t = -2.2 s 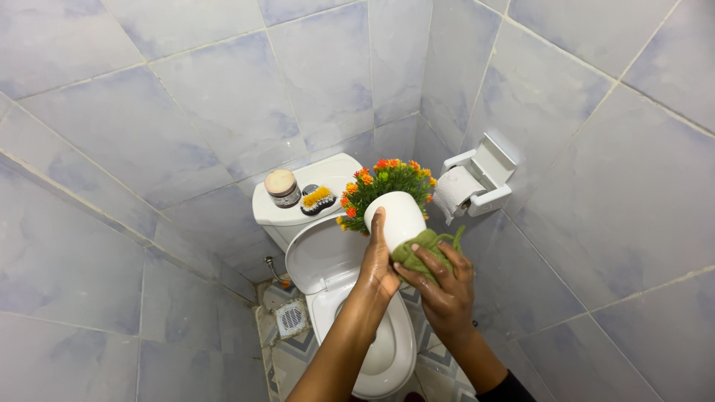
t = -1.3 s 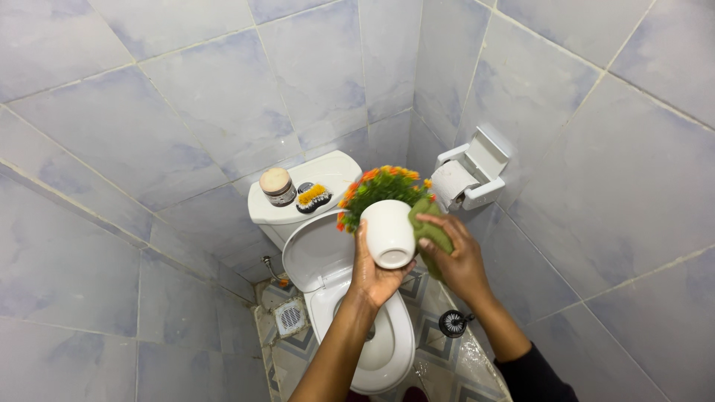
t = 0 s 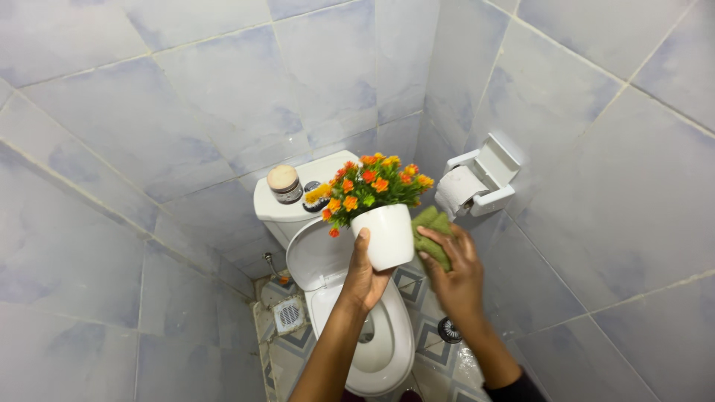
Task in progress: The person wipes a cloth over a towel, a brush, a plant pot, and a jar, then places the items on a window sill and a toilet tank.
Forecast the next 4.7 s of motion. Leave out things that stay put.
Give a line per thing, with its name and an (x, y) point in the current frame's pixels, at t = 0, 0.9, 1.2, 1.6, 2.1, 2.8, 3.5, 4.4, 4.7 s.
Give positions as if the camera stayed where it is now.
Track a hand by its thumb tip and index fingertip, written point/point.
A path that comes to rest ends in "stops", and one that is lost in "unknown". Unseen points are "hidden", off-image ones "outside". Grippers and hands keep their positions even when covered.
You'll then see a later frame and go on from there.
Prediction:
white pot with orange flowers: (378, 209) (446, 237) (451, 258) (463, 284) (431, 254) (412, 248) (430, 275) (396, 256) (377, 254)
green cloth: (432, 234) (420, 258) (458, 240) (443, 240) (462, 223) (481, 218) (510, 212) (452, 243) (446, 231)
left hand: (361, 229)/(383, 218) (440, 293)/(411, 212) (443, 301)/(423, 220) (446, 318)/(418, 235) (423, 292)/(409, 234) (406, 285)/(383, 233) (421, 313)/(401, 259) (400, 294)/(363, 253) (378, 289)/(344, 256)
right hand: (422, 252)/(423, 231) (455, 286)/(421, 279) (437, 277)/(419, 275) (454, 248)/(439, 245) (466, 244)/(456, 216) (477, 235)/(475, 209) (494, 212)/(497, 188) (446, 259)/(444, 239) (445, 247)/(446, 226)

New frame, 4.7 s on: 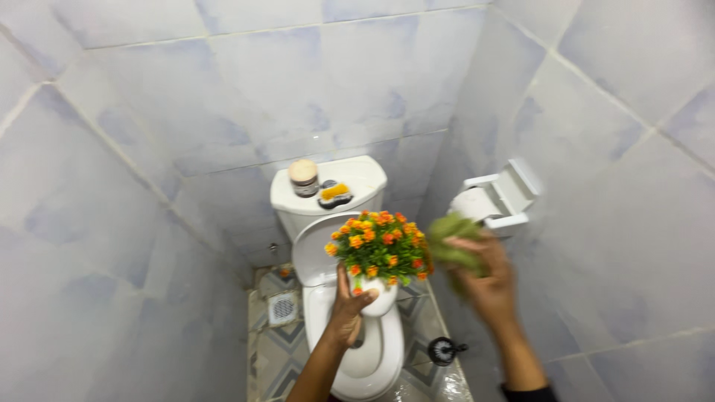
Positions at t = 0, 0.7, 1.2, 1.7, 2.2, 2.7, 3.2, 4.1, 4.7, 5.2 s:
white pot with orange flowers: (378, 260) (389, 281) (334, 270) (286, 228) (265, 203) (298, 186) (299, 157) outside outside outside
green cloth: (454, 246) (463, 265) (405, 249) (353, 193) (357, 137) (332, 136) (325, 106) stops
left hand: (375, 295)/(344, 258) (386, 320)/(362, 269) (332, 311)/(305, 268) (296, 259)/(268, 240) (282, 226)/(256, 222) (312, 209)/(286, 207) (317, 179)/(289, 174) outside outside outside
right hand: (450, 263)/(454, 241) (444, 271)/(447, 248) (407, 254)/(409, 236) (377, 218)/(376, 204) (370, 154)/(372, 141) (338, 168)/(332, 145) (348, 165)/(344, 151) outside outside outside

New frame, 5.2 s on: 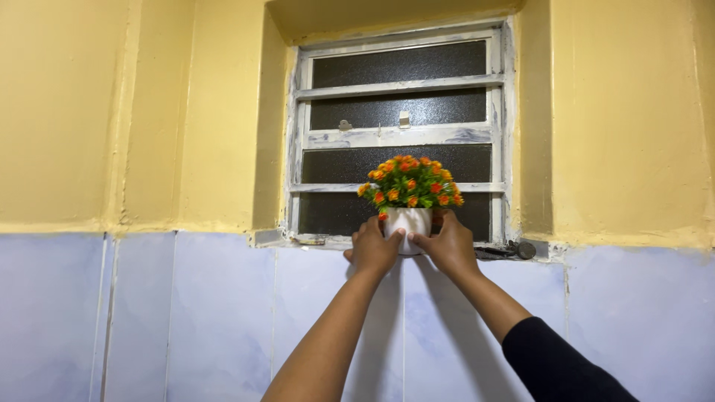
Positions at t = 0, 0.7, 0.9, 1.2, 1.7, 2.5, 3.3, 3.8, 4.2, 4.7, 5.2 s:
white pot with orange flowers: (410, 203) (402, 192) (403, 192) (407, 195) (388, 199) (388, 199) hidden hidden hidden hidden hidden
left hand: (404, 232)/(379, 218) (396, 218)/(377, 209) (397, 220)/(377, 210) (401, 228)/(376, 215) (419, 316)/(400, 290) outside outside outside outside outside outside
right hand: (409, 235)/(436, 214) (404, 223)/(428, 207) (405, 225)/(430, 207) (411, 232)/(438, 209) (426, 302)/(438, 271) outside outside outside outside outside outside

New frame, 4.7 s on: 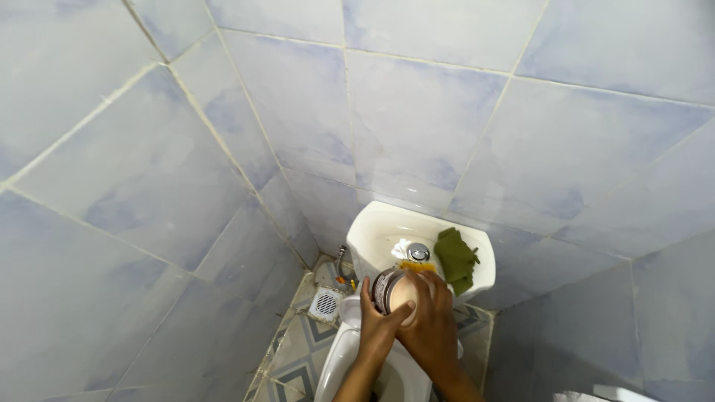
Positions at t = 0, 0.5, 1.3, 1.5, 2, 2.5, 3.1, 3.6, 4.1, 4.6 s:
green cloth: (456, 259) (447, 255) outside outside outside outside outside outside outside outside
brown jar with cream lid: (395, 294) (397, 326) outside outside outside outside outside outside outside outside
left hand: (409, 303)/(366, 279) (408, 342)/(358, 294) outside/(382, 361) outside outside outside outside outside outside outside
right hand: (391, 311)/(410, 268) (444, 256)/(467, 240) outside outside outside outside outside outside outside outside

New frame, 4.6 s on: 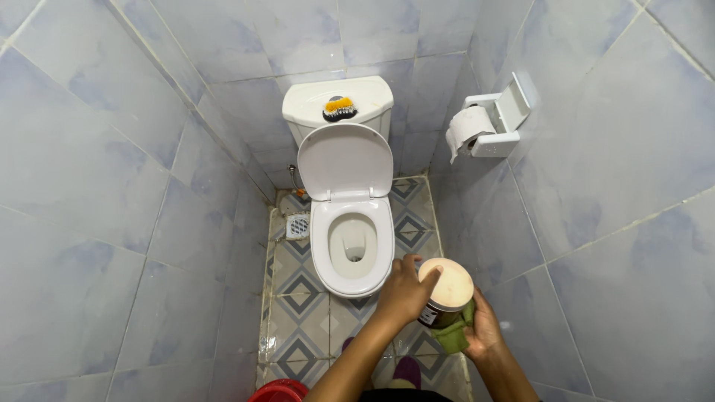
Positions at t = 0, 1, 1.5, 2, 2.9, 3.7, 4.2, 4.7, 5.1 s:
green cloth: (454, 329) (425, 220) (415, 238) (391, 232) (419, 238) (427, 252) (425, 271) (429, 255) (448, 240)
brown jar with cream lid: (442, 293) (414, 256) (385, 254) (384, 263) (386, 249) (397, 263) (395, 262) (395, 244) (414, 265)
left hand: (438, 272)/(417, 258) (407, 259)/(399, 230) (370, 246)/(389, 238) (365, 250)/(391, 248) (367, 250)/(378, 233) (381, 257)/(379, 224) (375, 261)/(370, 224) (404, 249)/(390, 234) (414, 279)/(407, 236)
right hand: (471, 283)/(446, 282) (425, 231)/(423, 216) (414, 266)/(410, 237) (385, 260)/(384, 240) (416, 257)/(423, 241) (431, 222)/(417, 210) (435, 241)/(419, 234) (422, 257)/(429, 236) (456, 232)/(437, 217)

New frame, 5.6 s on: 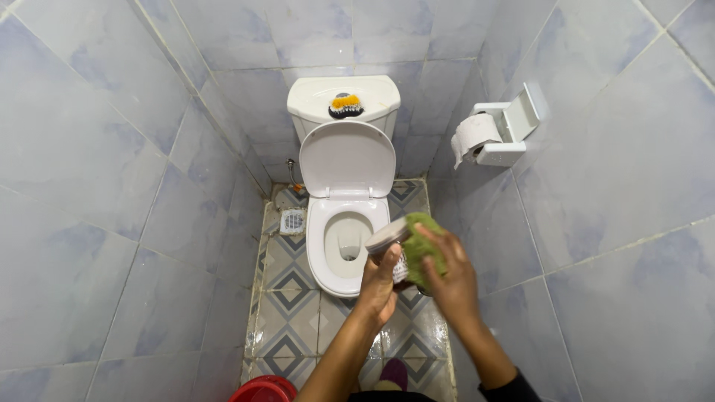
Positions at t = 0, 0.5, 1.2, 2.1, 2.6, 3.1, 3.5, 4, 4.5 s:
green cloth: (423, 249) (408, 250) (463, 242) (361, 224) (345, 224) (366, 181) (398, 170) (372, 66) (341, 71)
brown jar with cream lid: (391, 252) (382, 247) (387, 258) (383, 264) (335, 243) (347, 200) (364, 156) (338, 119) (346, 114)
left hand: (391, 251)/(395, 235) (358, 243)/(393, 240) (395, 264)/(383, 240) (399, 285)/(372, 231) (331, 227)/(350, 231) (349, 186)/(365, 191) (372, 147)/(354, 154) (352, 121)/(330, 106) (358, 124)/(339, 96)
right hand: (424, 254)/(420, 232) (408, 264)/(395, 249) (468, 232)/(477, 206) (365, 225)/(355, 214) (349, 232)/(353, 208) (361, 187)/(366, 167) (399, 155)/(390, 160) (370, 57)/(377, 35) (327, 81)/(329, 73)

